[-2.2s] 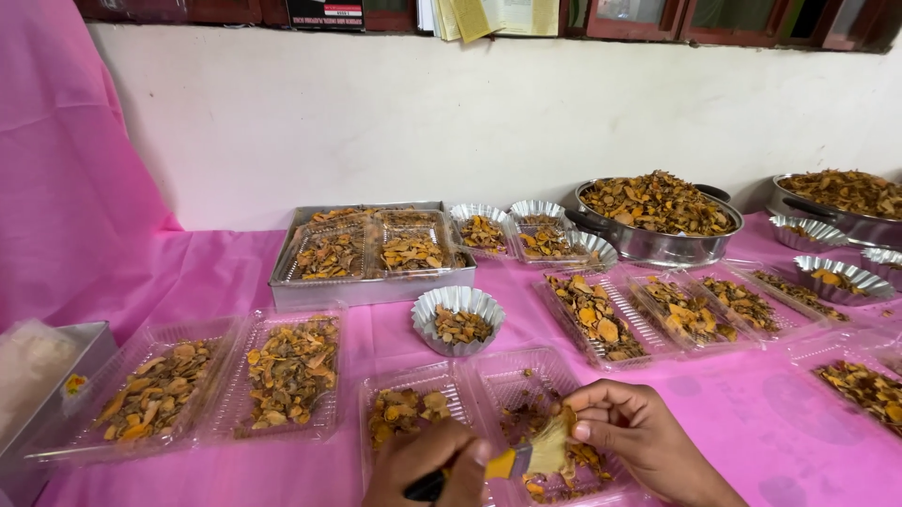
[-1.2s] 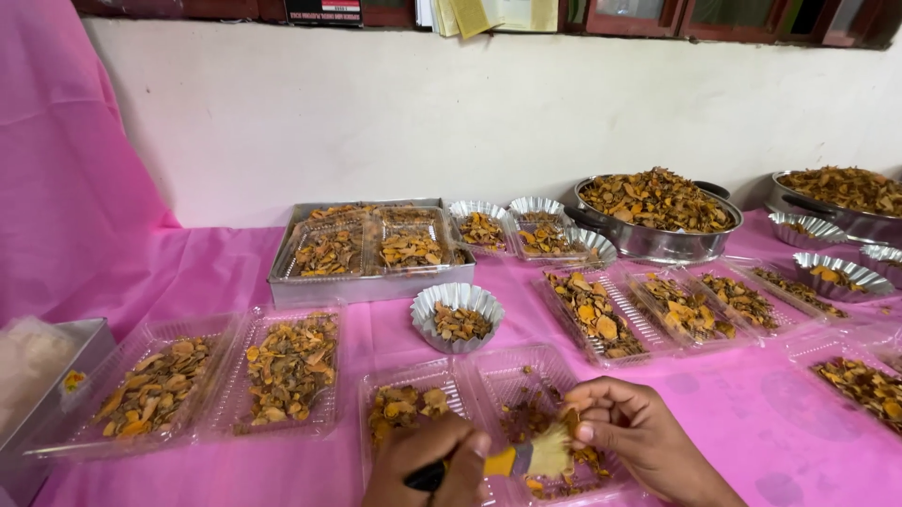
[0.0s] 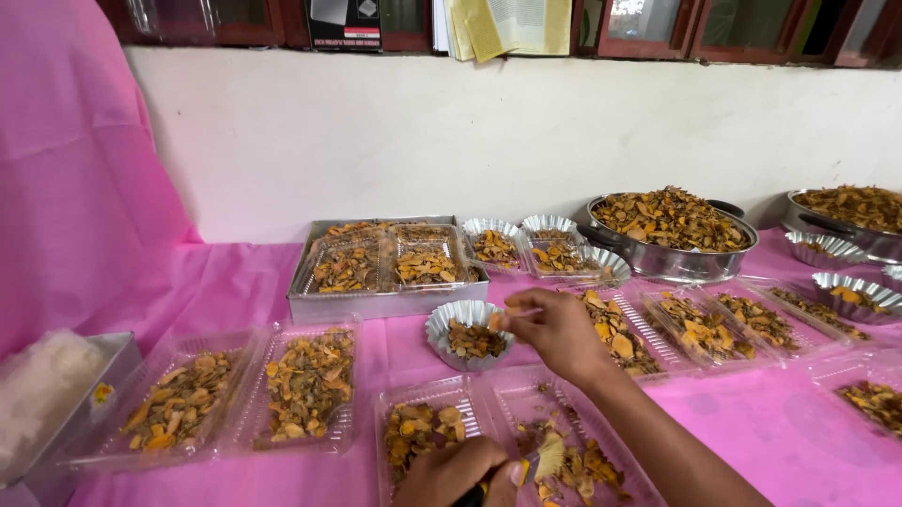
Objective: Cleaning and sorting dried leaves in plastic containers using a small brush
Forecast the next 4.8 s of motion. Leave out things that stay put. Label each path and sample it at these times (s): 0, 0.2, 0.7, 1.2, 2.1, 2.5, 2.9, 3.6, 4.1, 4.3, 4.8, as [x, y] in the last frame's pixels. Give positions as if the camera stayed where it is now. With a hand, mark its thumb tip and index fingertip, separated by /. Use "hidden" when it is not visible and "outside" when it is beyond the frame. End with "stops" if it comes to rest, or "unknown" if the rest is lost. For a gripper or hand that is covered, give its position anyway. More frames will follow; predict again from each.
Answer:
small paintbrush with yellow and black handle: [519, 472] [506, 453] [506, 450] [508, 452] [501, 440] [511, 458] [514, 448] [514, 471] [527, 471] [508, 461] [522, 464]
left hand: [514, 466]/[505, 478] [491, 449]/[482, 472] [493, 445]/[479, 470] [493, 447]/[488, 469] [466, 418]/[479, 450] [487, 433]/[491, 471] [485, 445]/[493, 466] [493, 448]/[501, 477] [508, 452]/[507, 483] [479, 442]/[481, 479] [500, 452]/[496, 481]
right hand: [501, 321]/[502, 311] [525, 343]/[538, 364] [580, 484]/[570, 477] [565, 468]/[564, 478] [591, 435]/[577, 413] [598, 424]/[584, 406] [596, 430]/[585, 421] [597, 428]/[584, 413] [598, 428]/[598, 425] [594, 420]/[598, 424] [579, 421]/[576, 425]

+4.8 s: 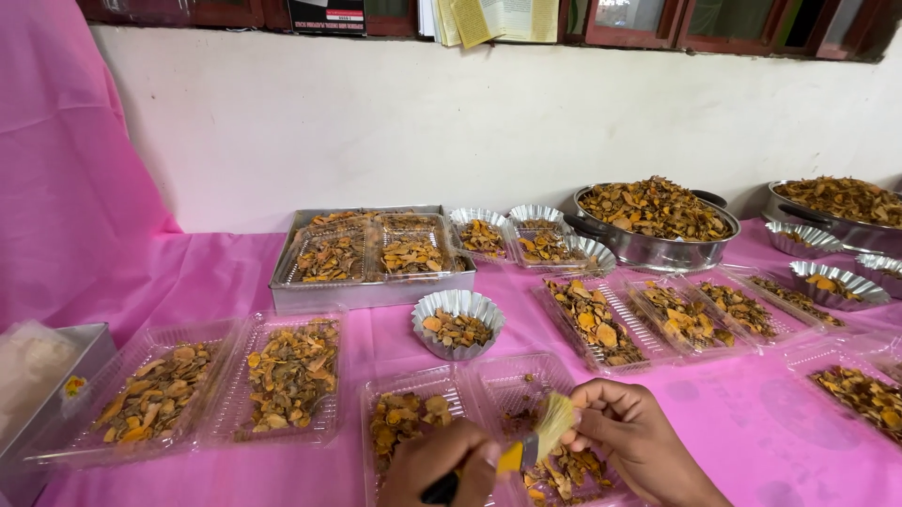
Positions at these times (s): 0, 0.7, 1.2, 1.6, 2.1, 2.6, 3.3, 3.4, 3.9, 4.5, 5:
small paintbrush with yellow and black handle: [512, 456] [485, 438] [493, 443] [497, 446] [509, 448] [509, 433] [511, 432] [514, 434] [513, 450] [506, 444] [498, 438]
left hand: [490, 444]/[486, 473] [468, 428]/[474, 454] [480, 434]/[479, 460] [480, 435]/[478, 462] [498, 448]/[504, 446] [480, 437]/[497, 444] [500, 454]/[500, 449] [504, 449]/[503, 444] [503, 456]/[500, 457] [491, 452]/[494, 453] [476, 437]/[485, 458]
right hand: [569, 414]/[566, 417] [566, 395]/[560, 402] [554, 451]/[557, 448] [559, 455]/[552, 463] [570, 401]/[563, 404] [575, 406]/[567, 406] [566, 410]/[552, 386] [568, 409]/[556, 383] [573, 405]/[561, 391] [576, 411]/[562, 392] [497, 318]/[497, 288]

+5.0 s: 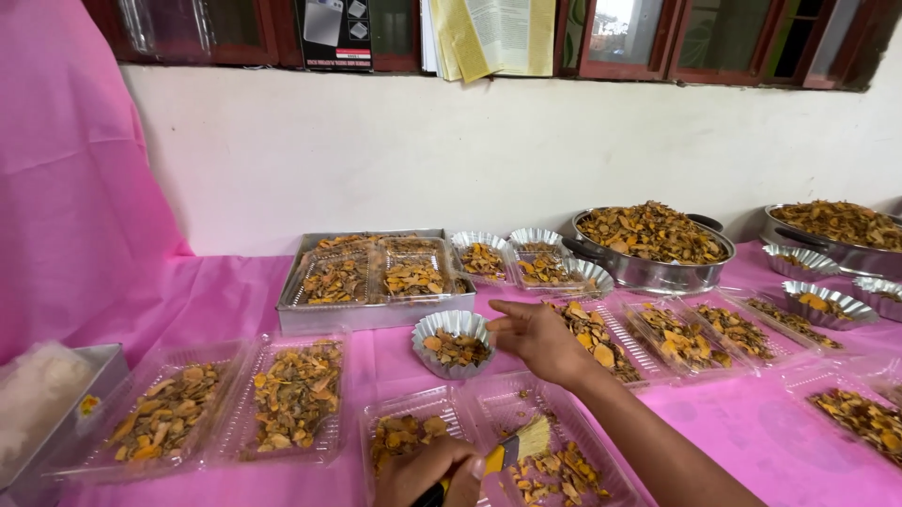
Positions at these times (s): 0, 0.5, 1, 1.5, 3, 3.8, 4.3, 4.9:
small paintbrush with yellow and black handle: [495, 459] [502, 468] [483, 447] [486, 453] [501, 478] [504, 473] [485, 464] [484, 472]
left hand: [474, 458]/[483, 479] [488, 473]/[490, 479] [466, 455]/[473, 466] [470, 457]/[477, 469] [489, 479]/[485, 490] [477, 474]/[486, 492] [454, 443]/[469, 481] [451, 461]/[466, 490]
right hand: [494, 341]/[494, 312] [594, 474]/[556, 453] [538, 484]/[516, 472] [536, 478]/[521, 485] [597, 474]/[571, 462] [556, 447]/[541, 451] [573, 452]/[563, 433] [567, 451]/[552, 426]

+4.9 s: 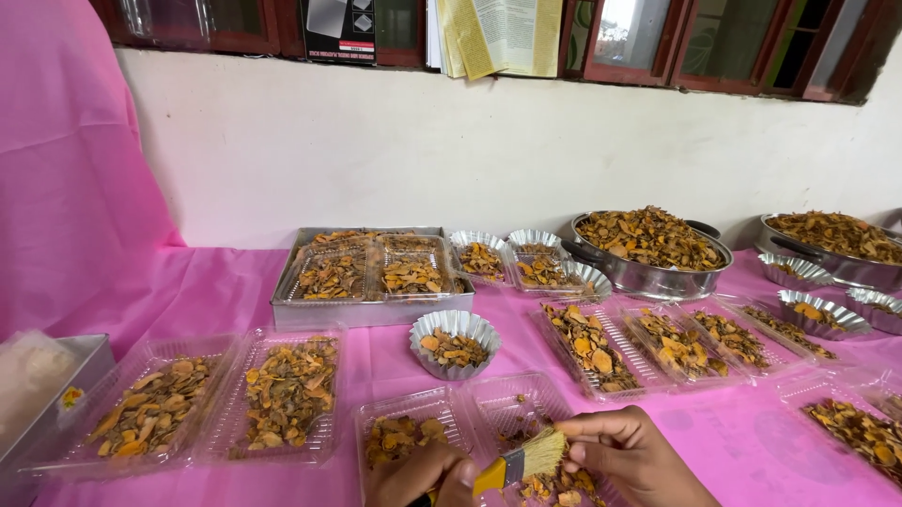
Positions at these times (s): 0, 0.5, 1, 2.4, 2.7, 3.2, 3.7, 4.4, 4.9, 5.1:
small paintbrush with yellow and black handle: [492, 475] [503, 488] [502, 496] [513, 482] [512, 479] [511, 493] [511, 484] [505, 481] [493, 467] [492, 452]
dried orange-brown slice: [565, 442] [561, 431] [562, 427] [560, 435] [562, 435] [567, 436] [486, 330] hidden hidden hidden
left hand: [459, 463]/[473, 492] [484, 481]/[484, 496] [481, 476]/[486, 491] [488, 476]/[494, 490] [483, 478]/[490, 496] [490, 479]/[485, 503] [493, 471]/[488, 494] [489, 477]/[490, 498] [473, 466]/[484, 482] [466, 470]/[479, 479]
right hand: [571, 455]/[557, 429] [570, 447]/[562, 425] [569, 446]/[570, 425] [569, 467]/[555, 416] [571, 455]/[562, 409] [576, 443]/[566, 401] [488, 346]/[486, 328] [592, 470]/[575, 469] [572, 441]/[559, 439] [567, 441]/[557, 435]

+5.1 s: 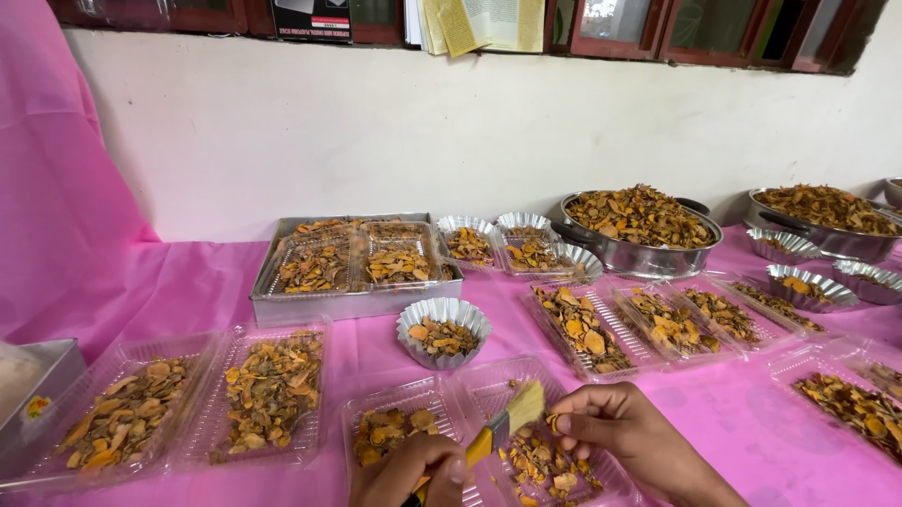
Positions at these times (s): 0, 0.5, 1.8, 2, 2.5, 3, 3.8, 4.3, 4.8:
small paintbrush with yellow and black handle: [481, 444] [495, 475] [500, 464] [495, 463] [494, 471] [492, 466] [495, 473] [488, 472] [499, 480]
dried orange-brown slice: [554, 422] [557, 425] [565, 414] [519, 345] hidden hidden hidden hidden hidden
left hand: [455, 463]/[468, 471] [469, 473]/[477, 492] [474, 485]/[481, 471] [474, 463]/[479, 472] [477, 470]/[482, 485] [471, 471]/[472, 488] [475, 477]/[472, 494] [464, 459]/[473, 484] [477, 485]/[484, 476]
right hand: [558, 426]/[547, 421] [561, 429]/[554, 431] [571, 418]/[568, 419] [526, 348]/[527, 360] [560, 392]/[550, 401] [569, 495]/[569, 491] [568, 481]/[569, 489] [556, 420]/[550, 433] [559, 421]/[554, 427]

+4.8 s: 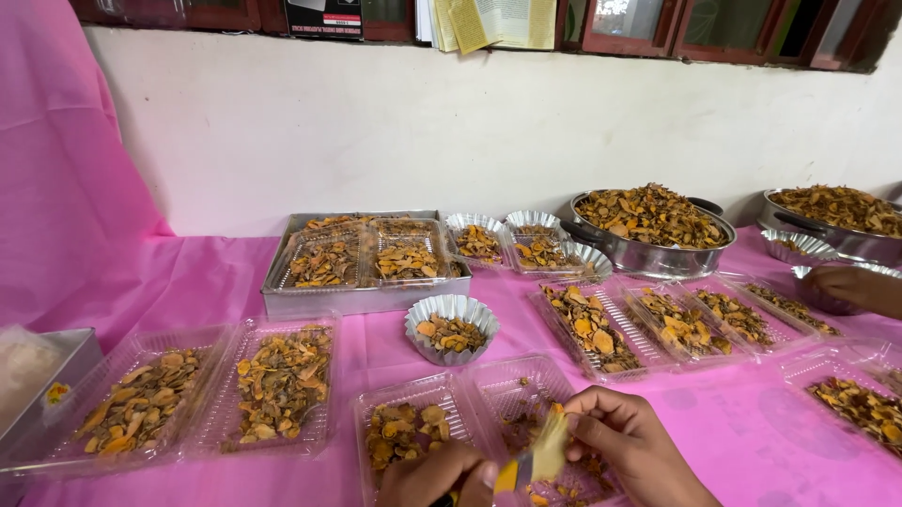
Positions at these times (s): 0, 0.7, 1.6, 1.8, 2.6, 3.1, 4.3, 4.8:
small paintbrush with yellow and black handle: [506, 476] [490, 464] [510, 476] [511, 477] [501, 465] [498, 466] [505, 466] [506, 463]
dried orange-brown slice: [558, 411] [578, 420] [547, 395] [496, 317] hidden hidden hidden hidden
left hand: [484, 480]/[491, 472] [462, 464]/[473, 477] [496, 467]/[499, 484] [487, 472]/[494, 494] [490, 463]/[481, 481] [469, 468]/[475, 487] [473, 472]/[475, 489] [475, 487]/[482, 495]
right hand: [567, 420]/[562, 425] [576, 430]/[576, 421] [557, 394]/[571, 400] [500, 321]/[509, 321] [615, 459]/[564, 429] [580, 438]/[575, 442] [574, 431]/[558, 411] [580, 433]/[566, 420]

